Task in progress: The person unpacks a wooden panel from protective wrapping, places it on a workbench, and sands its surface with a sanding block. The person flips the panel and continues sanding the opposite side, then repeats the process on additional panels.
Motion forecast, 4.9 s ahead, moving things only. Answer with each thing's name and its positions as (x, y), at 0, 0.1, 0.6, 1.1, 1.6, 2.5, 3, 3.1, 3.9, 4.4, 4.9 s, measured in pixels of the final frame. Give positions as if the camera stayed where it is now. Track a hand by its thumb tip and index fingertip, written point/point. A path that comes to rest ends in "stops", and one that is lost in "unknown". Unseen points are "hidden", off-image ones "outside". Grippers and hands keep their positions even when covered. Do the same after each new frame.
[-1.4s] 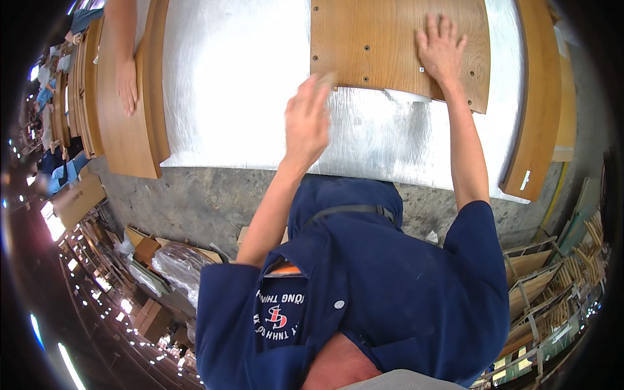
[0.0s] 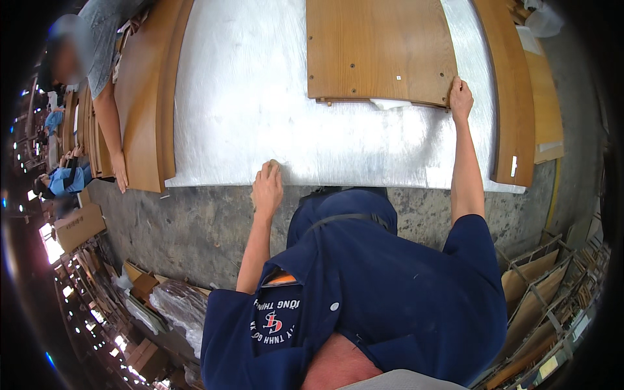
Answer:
brown wooden panel: (380, 47) (380, 47) (380, 47) (378, 14) (372, 12) outside (227, 29) (215, 42) (223, 38) (231, 60) (242, 76)
tan sandpaper sheet: (272, 166) (273, 160) (305, 146) (322, 114) (314, 115) (292, 127) (183, 116) (170, 121) hidden hidden hidden
left hand: (278, 175)/(275, 166) (280, 167)/(278, 159) (299, 126)/(300, 120) (322, 84)/(311, 97) (321, 81)/(312, 96) (286, 94)/(292, 108) (149, 100)/(179, 89) (135, 100)/(166, 84) (168, 77)/(177, 71) (175, 100)/(184, 92) (179, 127)/(189, 116)
right hand: (456, 76)/(456, 80) (456, 77)/(457, 81) (454, 72)/(454, 79) (447, 68)/(450, 74) (443, 43)/(442, 56) outside outside (172, 6)/outside (328, 47)/(334, 29) (299, 89)/(310, 81) (320, 126)/(317, 136)

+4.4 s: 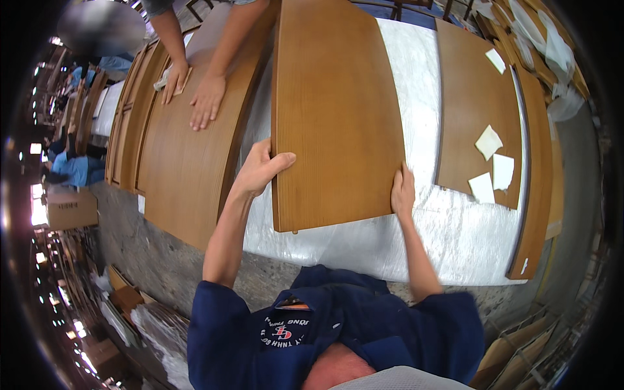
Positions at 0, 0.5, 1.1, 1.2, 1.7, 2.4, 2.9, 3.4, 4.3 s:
brown wooden panel: (336, 117) (345, 138) (349, 151) (346, 152) (334, 143) stops
tan sandpaper sheet: hidden hidden (260, 243) (263, 250) (375, 257) (410, 192) (413, 195) (414, 194) (382, 338)
white foam pads: (491, 168) (491, 168) (491, 168) (491, 168) (494, 168) (485, 154) (499, 67) (485, 65) (357, 327)
left hand: (291, 156)/(295, 145) (283, 192)/(292, 178) (274, 219)/(267, 221) (271, 227)/(267, 229) (385, 244)/(385, 239) (400, 176)/(400, 175) (400, 182)/(400, 181) (402, 180)/(401, 179) (362, 340)/(361, 331)
right hand: (398, 173)/(405, 165) (408, 216)/(397, 222) (420, 229)/(413, 237) (403, 240)/(408, 242) (475, 188)/(498, 173) (489, 156)/(491, 143) (501, 68)/(502, 61) (486, 69)/(491, 61) (368, 330)/(357, 319)

